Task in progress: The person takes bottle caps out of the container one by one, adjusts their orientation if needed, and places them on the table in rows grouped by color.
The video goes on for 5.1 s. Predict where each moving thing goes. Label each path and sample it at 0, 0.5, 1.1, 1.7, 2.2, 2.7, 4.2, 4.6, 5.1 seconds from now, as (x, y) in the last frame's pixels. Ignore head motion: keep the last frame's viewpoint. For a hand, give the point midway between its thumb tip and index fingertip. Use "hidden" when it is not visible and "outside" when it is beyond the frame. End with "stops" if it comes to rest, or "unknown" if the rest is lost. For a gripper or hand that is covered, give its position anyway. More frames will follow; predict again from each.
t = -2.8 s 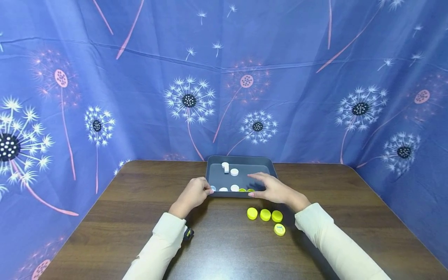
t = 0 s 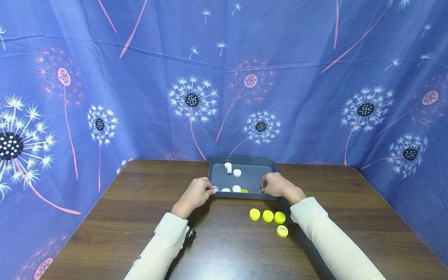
yellow bottle cap: hidden (266, 183) (269, 211) (270, 228) stops
right hand: (267, 192) (268, 185) (274, 216) (275, 234) (276, 235) (277, 235) (254, 192) (249, 191) (246, 192)

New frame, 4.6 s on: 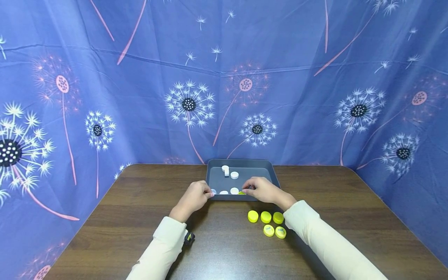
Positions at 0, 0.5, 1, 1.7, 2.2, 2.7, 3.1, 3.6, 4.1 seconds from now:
yellow bottle cap: (242, 193) hidden hidden (249, 190) (248, 188) (251, 190) (255, 207) (258, 227) (255, 231)
right hand: (247, 193) (244, 194) (248, 193) (251, 193) (251, 191) (253, 193) (259, 211) (261, 232) (261, 235)

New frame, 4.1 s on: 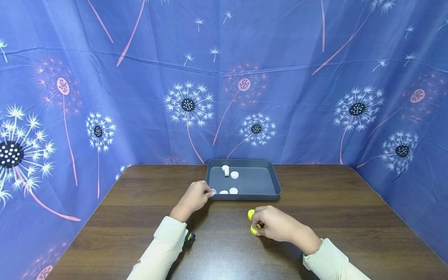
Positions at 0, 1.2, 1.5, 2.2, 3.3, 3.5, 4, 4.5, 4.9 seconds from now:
left hand: (216, 196) (216, 196) (215, 197) (217, 198) (227, 189) (227, 194) (231, 198) stops
right hand: (261, 234) (275, 195) (276, 199) stops

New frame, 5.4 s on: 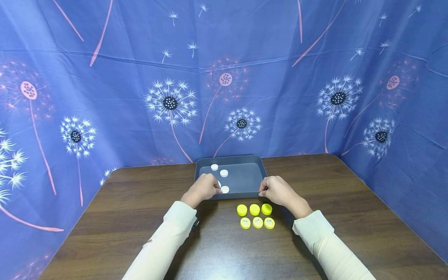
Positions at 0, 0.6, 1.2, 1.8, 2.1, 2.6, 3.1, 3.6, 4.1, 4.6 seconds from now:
white bottle cap: hidden (221, 193) (222, 210) stops
left hand: (224, 193) (225, 192) (228, 212) (225, 213) (228, 213) (225, 198) (220, 186) stops

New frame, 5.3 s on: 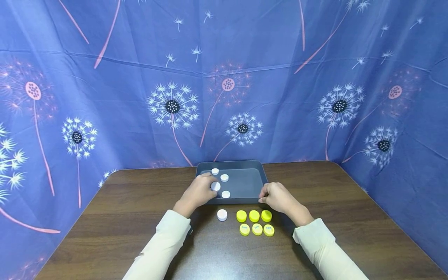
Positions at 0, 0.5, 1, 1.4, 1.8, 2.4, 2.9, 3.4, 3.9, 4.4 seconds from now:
white bottle cap: (216, 186) (214, 198) (219, 219) (223, 226) stops
left hand: (219, 189) (219, 202) (224, 223) (227, 232) (228, 234) (227, 232) (228, 232) (229, 203) (233, 193) (231, 197)

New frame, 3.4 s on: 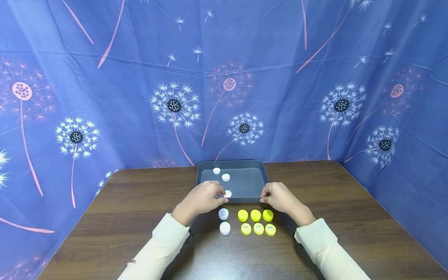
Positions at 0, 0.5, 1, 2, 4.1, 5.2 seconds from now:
white bottle cap: (227, 194) (227, 194) hidden hidden (210, 197) (210, 215)
left hand: (230, 202) (234, 192) (232, 196) (232, 198) (214, 200) (212, 218)
right hand: (267, 202) (266, 201) (267, 201) (264, 201) (211, 255) (270, 199)

